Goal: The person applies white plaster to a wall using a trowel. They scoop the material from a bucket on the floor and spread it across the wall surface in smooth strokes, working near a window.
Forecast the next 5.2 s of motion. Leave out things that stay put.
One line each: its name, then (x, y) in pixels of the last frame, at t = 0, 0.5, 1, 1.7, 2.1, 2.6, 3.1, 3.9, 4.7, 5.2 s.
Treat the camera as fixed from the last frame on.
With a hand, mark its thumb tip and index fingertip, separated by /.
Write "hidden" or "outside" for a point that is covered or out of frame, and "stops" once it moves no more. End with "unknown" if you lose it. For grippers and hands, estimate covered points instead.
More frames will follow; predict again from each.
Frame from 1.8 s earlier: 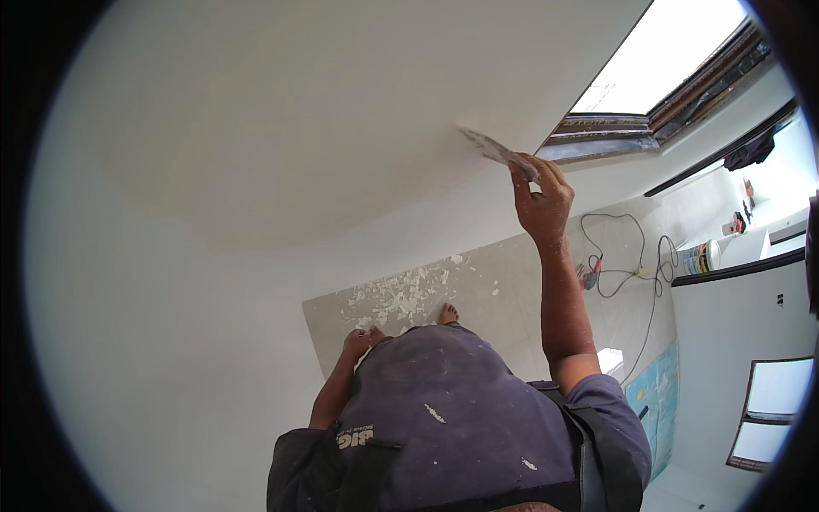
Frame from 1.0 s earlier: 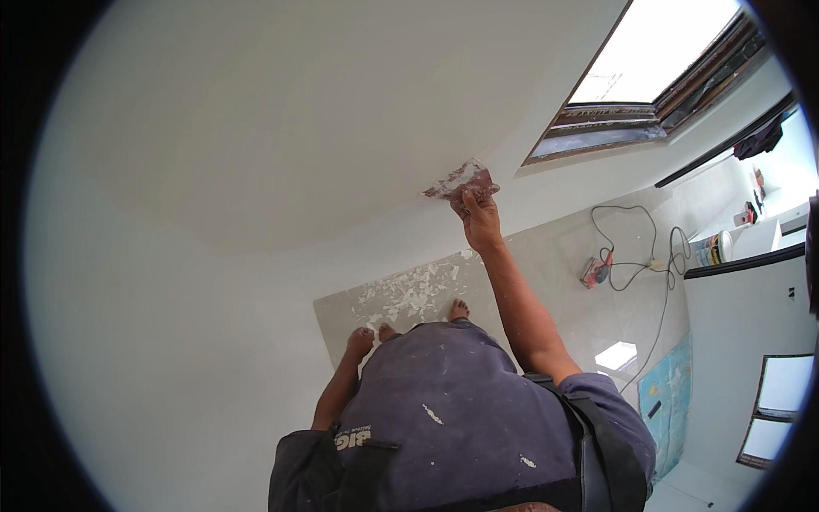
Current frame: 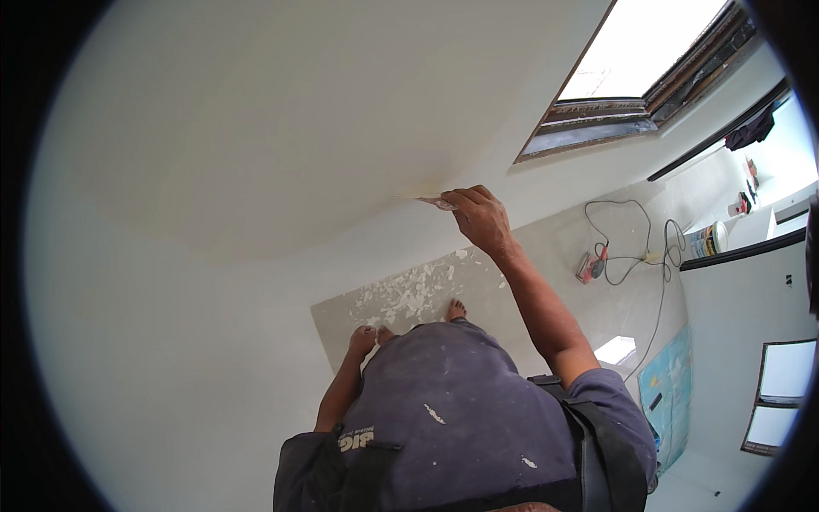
red plaster scraper: (434, 198) (485, 164) (463, 194) (471, 167) (450, 198) (453, 176) (507, 164) (444, 243) (461, 237) (479, 229)
left hand: (374, 329)/(373, 331) (374, 337)/(372, 338) (374, 334)/(372, 336) (372, 332)/(372, 334) (373, 332)/(373, 334) (373, 334)/(373, 336) (373, 332)/(372, 335) (402, 304)/(402, 304) (446, 267)/(454, 262) (465, 261)/(473, 256)
right hand: (457, 206)/(448, 194) (506, 173)/(504, 162) (482, 194)/(482, 186) (490, 171)/(492, 165) (465, 201)/(467, 194) (467, 178)/(470, 172) (518, 172)/(520, 163) (450, 249)/(448, 243) (484, 265)/(495, 246) (485, 261)/(471, 245)

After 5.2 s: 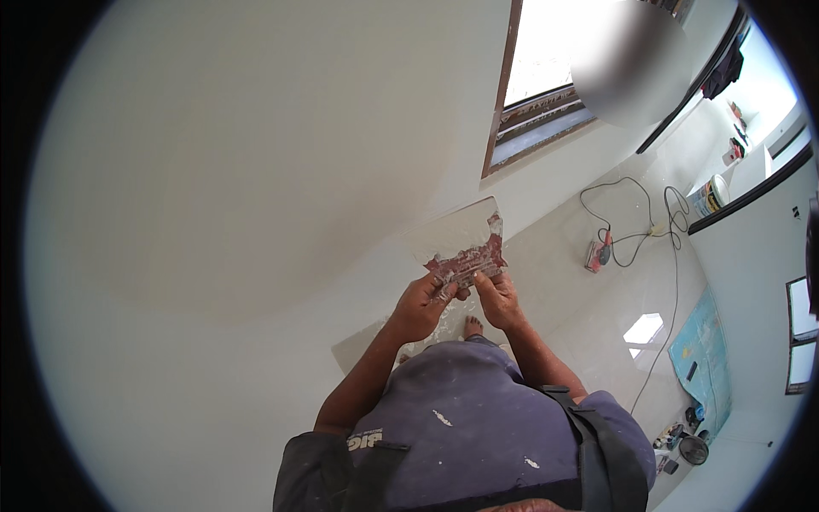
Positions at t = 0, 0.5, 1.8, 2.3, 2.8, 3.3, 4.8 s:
red plaster scraper: (463, 251) (588, 56) hidden (486, 184) (446, 158) (487, 182) (426, 219)
left hand: (454, 284)/(463, 277) (439, 309)/(440, 306) (393, 340)/(395, 343) (380, 370)/(380, 373) (368, 357)/(369, 358) (379, 359)/(379, 360) (374, 366)/(374, 368)
right hand: (475, 281)/(460, 267) (593, 90)/(597, 58) unknown

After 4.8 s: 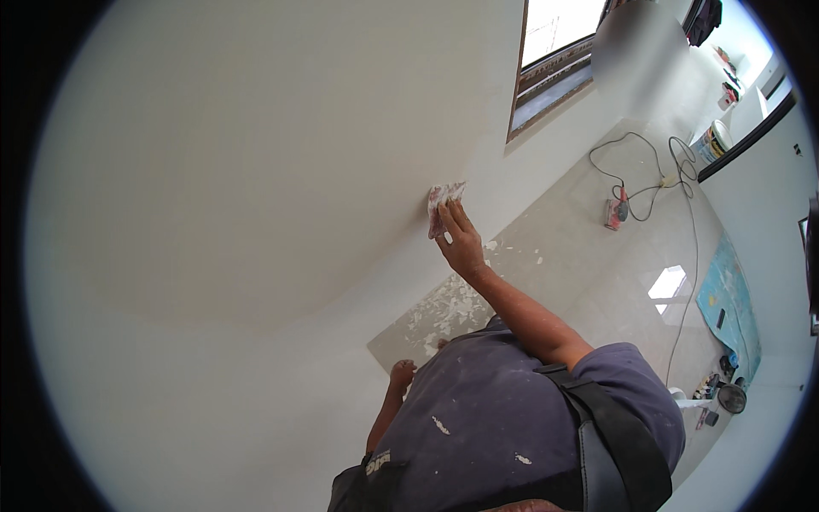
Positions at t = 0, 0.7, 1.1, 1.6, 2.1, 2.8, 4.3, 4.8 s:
red plaster scraper: (444, 205) (441, 216) (601, 75) outside outside outside outside (402, 192)
left hand: (412, 360)/(412, 362) (417, 365)/(416, 363) (431, 360)/(430, 362) (422, 377)/(419, 375) (401, 393)/(399, 386) (413, 407)/(409, 400) (374, 401)/(375, 401) (367, 389)/(370, 389)
right hand: (439, 234)/(441, 203) (448, 244)/(441, 212) (604, 108)/(602, 69) outside (550, 13)/outside (517, 42)/outside outside (396, 229)/(404, 185)

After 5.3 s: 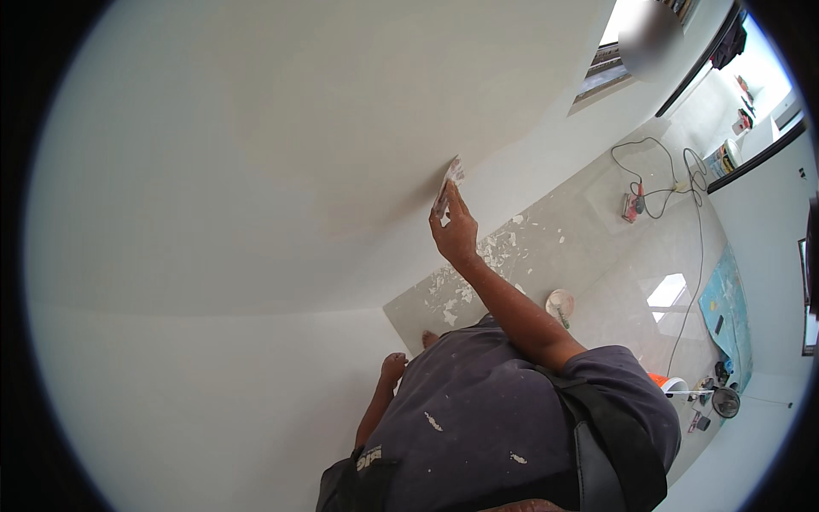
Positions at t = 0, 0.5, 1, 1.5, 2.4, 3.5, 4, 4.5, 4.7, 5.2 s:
red plaster scraper: (449, 186) (418, 212) (427, 246) (443, 254) (455, 200) (448, 199) (476, 175) (540, 155) (525, 201) (492, 221)
left hand: (405, 353)/(404, 354) (406, 348)/(406, 350) (427, 296)/(436, 293) (454, 268)/(454, 261) (417, 354)/(414, 360) (420, 343)/(419, 347) (420, 342)/(419, 346) (421, 340)/(420, 343) (445, 312)/(443, 313) (495, 245)/(500, 248)
right hand: (436, 211)/(451, 180) (409, 244)/(421, 208) (442, 263)/(435, 254) (477, 266)/(484, 240) (456, 199)/(454, 200) (467, 207)/(466, 201) (496, 184)/(496, 179) (553, 173)/(552, 162) (545, 223)/(539, 203) (524, 249)/(540, 221)

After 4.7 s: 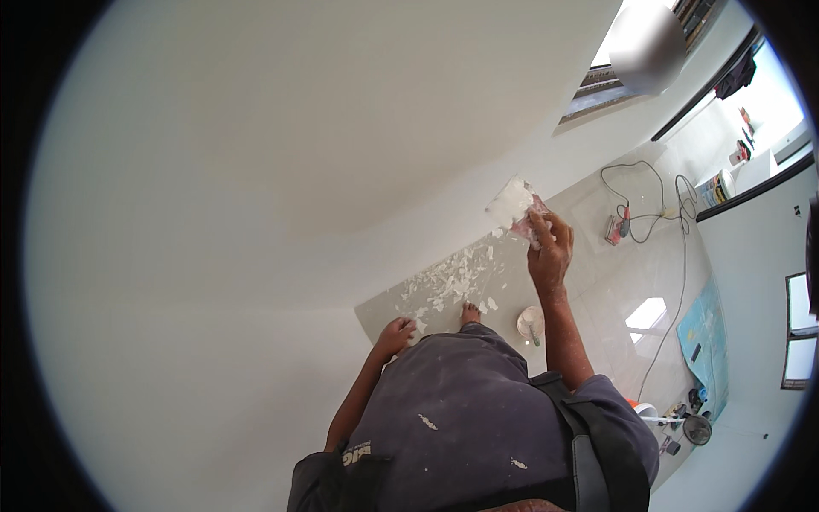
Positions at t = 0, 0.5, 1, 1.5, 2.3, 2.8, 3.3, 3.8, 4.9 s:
red plaster scraper: (517, 209) (477, 228) (536, 175) (483, 161) (493, 155) (452, 183) (490, 154) (513, 176) (451, 153)
left hand: (416, 322)/(414, 322) (477, 255)/(483, 259) (426, 275)/(426, 284) (381, 358)/(374, 367) (382, 343)/(378, 352) stops
right hand: (537, 236)/(533, 212) (510, 263)/(531, 232) (531, 192)/(541, 174) (472, 186)/(481, 163) (480, 175)/(497, 153) (458, 209)/(468, 178) (473, 176)/(491, 156) (500, 191)/(517, 174) (424, 172)/(462, 149)

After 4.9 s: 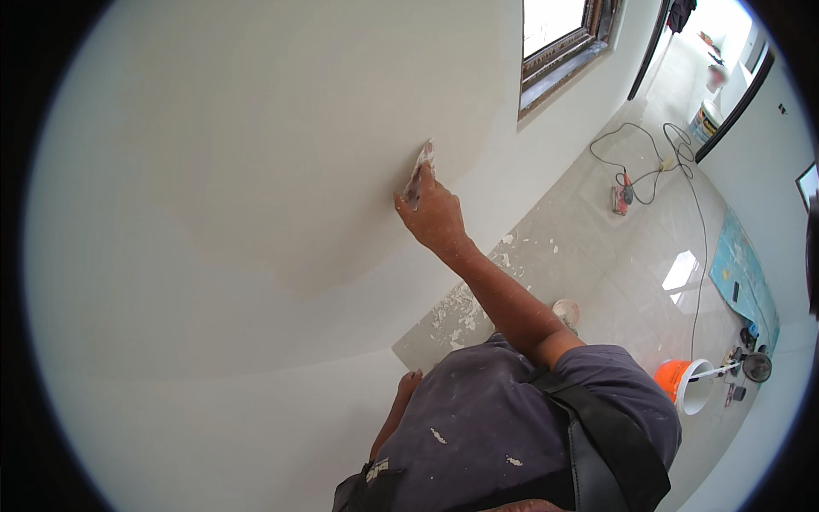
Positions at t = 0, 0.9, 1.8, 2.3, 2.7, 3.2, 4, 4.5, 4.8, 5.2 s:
red plaster scraper: (420, 173) (370, 267) (436, 193) (396, 237) (370, 263) (329, 310) (375, 323) (337, 267) (363, 226) (400, 185)
left hand: (422, 369)/(420, 377) (418, 373)/(419, 381) (421, 377)/(421, 384) (419, 380)/(420, 385) (418, 378)/(420, 384) (413, 351)/(418, 352) (385, 334)/(392, 328) (406, 319)/(415, 324) (429, 356)/(427, 362) (424, 382)/(425, 387)
right hand: (400, 198)/(430, 166) (396, 293)/(389, 266) (426, 219)/(439, 188) (383, 265)/(398, 231) (360, 294)/(372, 257) (342, 338)/(334, 310) (409, 327)/(397, 304) (357, 265)/(365, 256) (380, 221)/(392, 215) (416, 179)/(427, 175)

